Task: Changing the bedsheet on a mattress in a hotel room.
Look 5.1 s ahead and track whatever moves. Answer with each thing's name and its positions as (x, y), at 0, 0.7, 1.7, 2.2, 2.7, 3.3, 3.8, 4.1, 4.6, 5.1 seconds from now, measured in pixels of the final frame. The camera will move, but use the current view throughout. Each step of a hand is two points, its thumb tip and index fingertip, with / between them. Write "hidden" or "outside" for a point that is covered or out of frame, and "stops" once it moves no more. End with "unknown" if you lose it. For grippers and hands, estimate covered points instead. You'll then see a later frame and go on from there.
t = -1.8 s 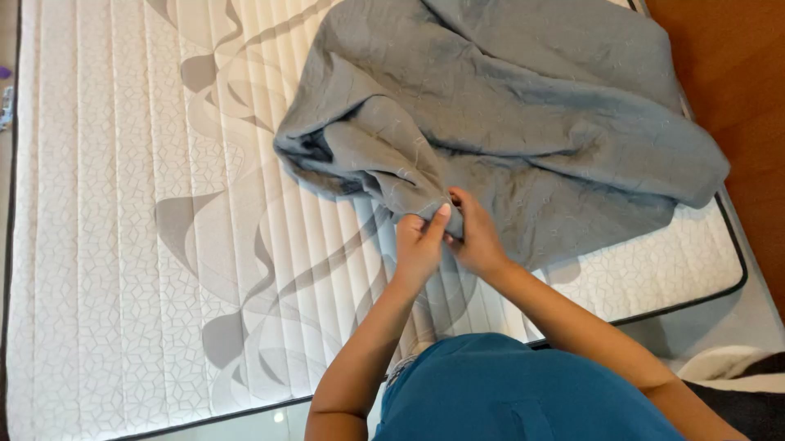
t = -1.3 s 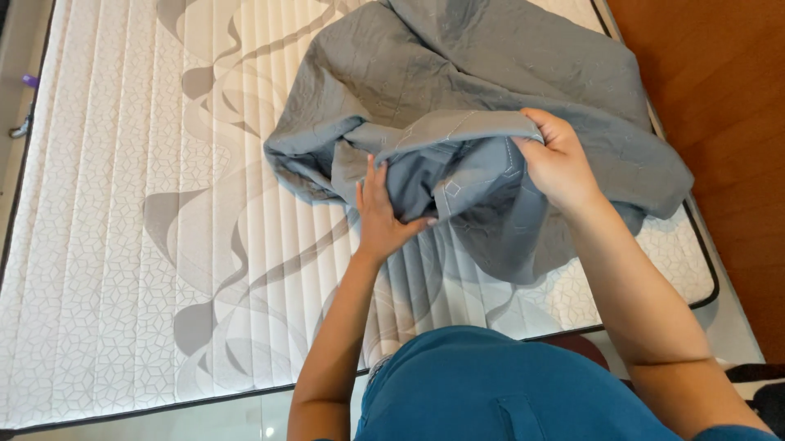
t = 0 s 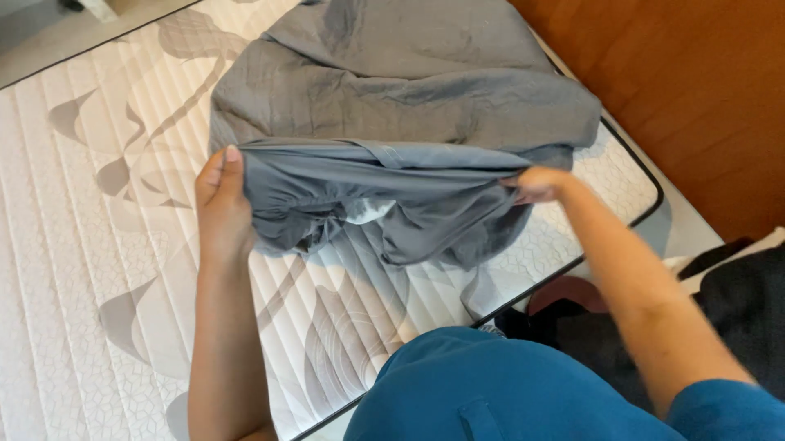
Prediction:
gray quilted fitted sheet: (405, 123) (411, 132) (424, 117) (412, 150) outside (366, 123) (414, 58) (423, 124) (425, 116) (389, 120)
left hand: (235, 149)/(261, 155) (350, 253)/(346, 258) (351, 257)/(352, 241) (316, 279)/(318, 281) (135, 71)/(80, 53) (302, 277)/(296, 279) (267, 223)/(263, 204) (392, 263)/(385, 255) (411, 206)/(395, 191) (412, 201)/(356, 202)
right hand: (506, 174)/(508, 173) (612, 246)/(610, 230) (784, 194)/outside (557, 242)/(559, 240) outside (580, 156)/(578, 155) (721, 77)/(708, 67) (640, 180)/(654, 160) (454, 179)/(445, 168) (442, 152)/(437, 152)

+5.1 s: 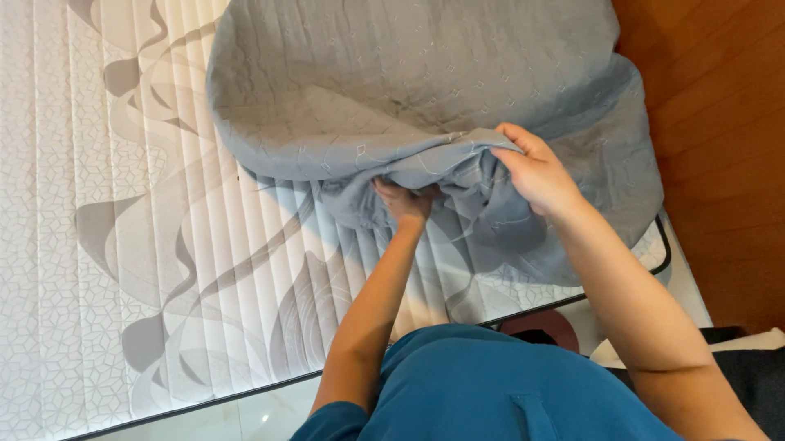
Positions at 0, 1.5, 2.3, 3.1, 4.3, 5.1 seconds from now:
gray quilted fitted sheet: (442, 98) (424, 120) (417, 126) (460, 123) (514, 131) (441, 161)
left hand: (435, 188)/(378, 173) (68, 171)/(94, 143) (315, 178)/(329, 151) (403, 170)/(410, 153) (348, 61)/(346, 52) (283, 267)/(288, 258)
right hand: (493, 149)/(487, 148) (432, 246)/(458, 217) (392, 221)/(374, 218) (717, 286)/(695, 282) outside (516, 312)/(521, 315)

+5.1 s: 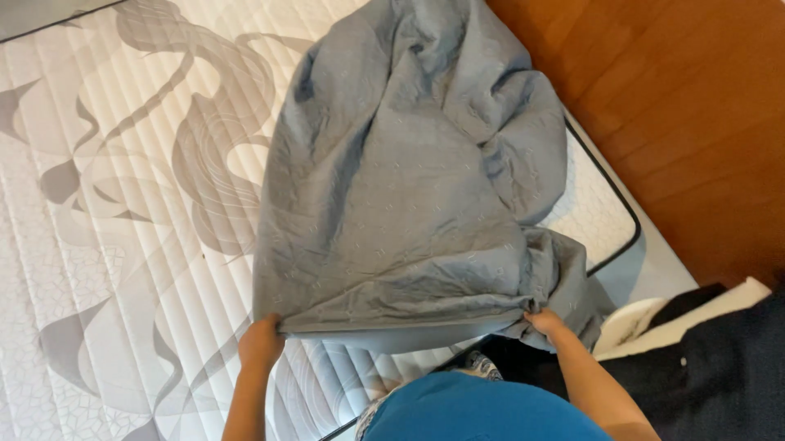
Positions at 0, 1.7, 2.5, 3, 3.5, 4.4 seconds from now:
gray quilted fitted sheet: (411, 184) (214, 112) (280, 105) (331, 179) (309, 185) (325, 160)
left hand: (277, 333)/(280, 321) outside outside (159, 425)/(153, 425) (337, 314)/(324, 280) (361, 346)/(369, 322)
right hand: (522, 311)/(527, 313) (467, 17)/(475, 8) unknown

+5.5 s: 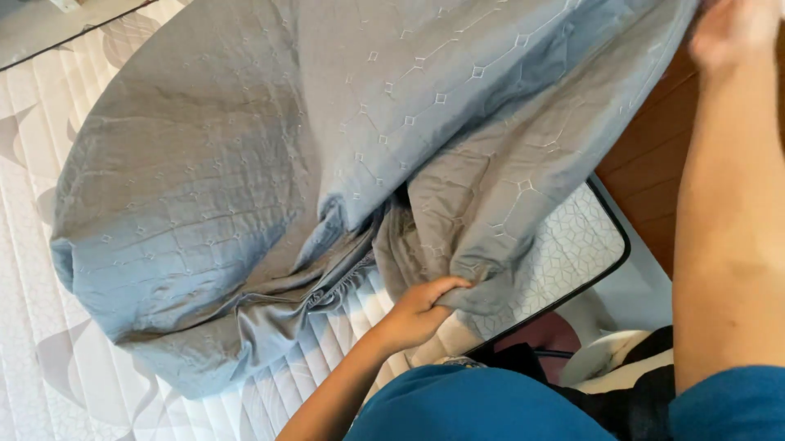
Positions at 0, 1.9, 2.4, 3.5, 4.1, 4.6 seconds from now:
gray quilted fitted sheet: (331, 159) (314, 145) (268, 200) (239, 188) (208, 207) (220, 205)
left hand: (446, 309)/(465, 284) (109, 302)/(105, 285) (483, 256)/(438, 180) (330, 228)/(335, 244) (355, 267)/(365, 243) (390, 233)/(405, 225)
right hand: (728, 4)/(705, 17) outside (510, 204)/(488, 196) (493, 208)/(476, 200) (369, 306)/(371, 276) (460, 323)/(461, 304)

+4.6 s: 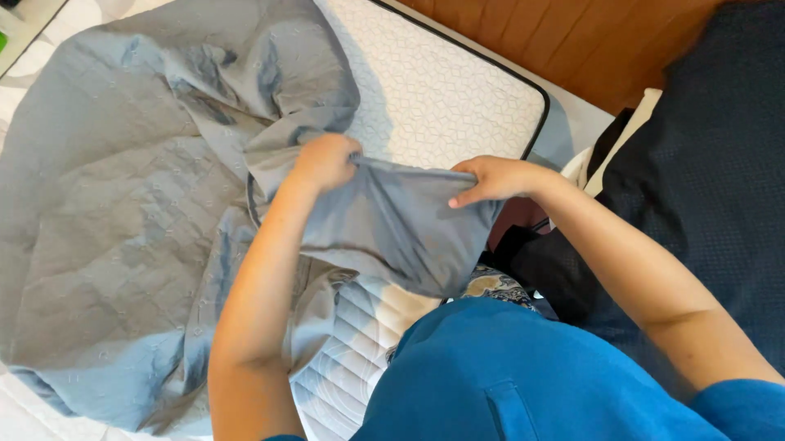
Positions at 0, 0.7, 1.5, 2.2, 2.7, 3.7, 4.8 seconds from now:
gray quilted fitted sheet: (184, 220) (305, 47) (379, 32) (388, 37) (380, 89) (423, 116) (426, 121)
left hand: (352, 168)/(360, 155) (455, 47)/(453, 55) (491, 46)/(492, 44) (490, 66)/(483, 71) (517, 91)/(507, 95) (452, 47)/(454, 28) (432, 36)/(430, 24)
right hand: (450, 200)/(443, 189) (491, 68)/(477, 78) (570, 102)/(558, 108) (559, 104)/(546, 111) (553, 127)/(556, 125) (550, 144)/(543, 147) (523, 170)/(519, 170)

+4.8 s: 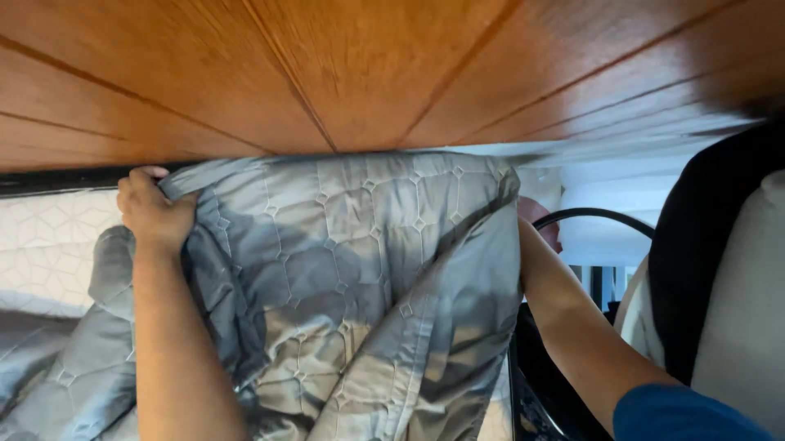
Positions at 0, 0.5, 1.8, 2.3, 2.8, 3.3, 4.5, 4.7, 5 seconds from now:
gray quilted fitted sheet: (300, 331) (195, 405) outside outside outside outside outside outside outside
left hand: (190, 199)/(165, 180) (311, 422)/(288, 403) outside outside outside outside outside outside outside
right hand: (474, 244)/(466, 240) (476, 311)/(465, 314) outside outside outside outside outside outside outside

